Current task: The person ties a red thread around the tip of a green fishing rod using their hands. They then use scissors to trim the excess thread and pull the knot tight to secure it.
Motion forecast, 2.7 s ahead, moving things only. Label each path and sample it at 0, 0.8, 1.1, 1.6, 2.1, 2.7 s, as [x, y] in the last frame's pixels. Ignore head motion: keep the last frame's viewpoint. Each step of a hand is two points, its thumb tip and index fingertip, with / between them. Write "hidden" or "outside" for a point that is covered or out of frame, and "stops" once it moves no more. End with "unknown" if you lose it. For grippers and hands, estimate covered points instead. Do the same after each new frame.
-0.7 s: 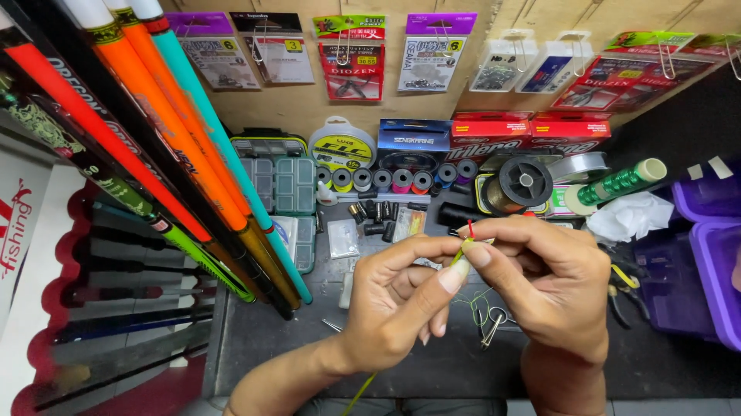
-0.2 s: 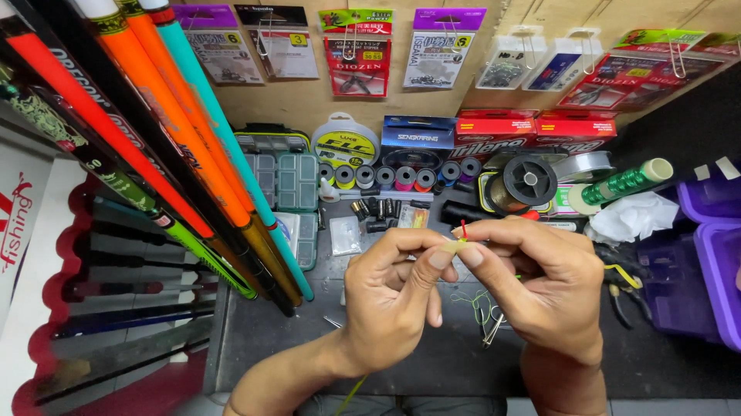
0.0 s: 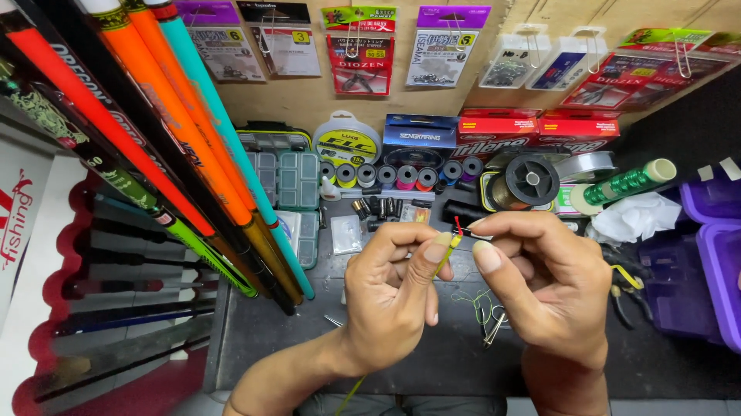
thin green fishing rod tip: [448, 254] [452, 245] [448, 242] [442, 240] [443, 250] [442, 247]
right hand: [481, 250]/[481, 230] [474, 252]/[471, 259] [469, 252]/[466, 256] [461, 249]/[461, 250] [455, 252]/[452, 247] [451, 247]/[452, 248]

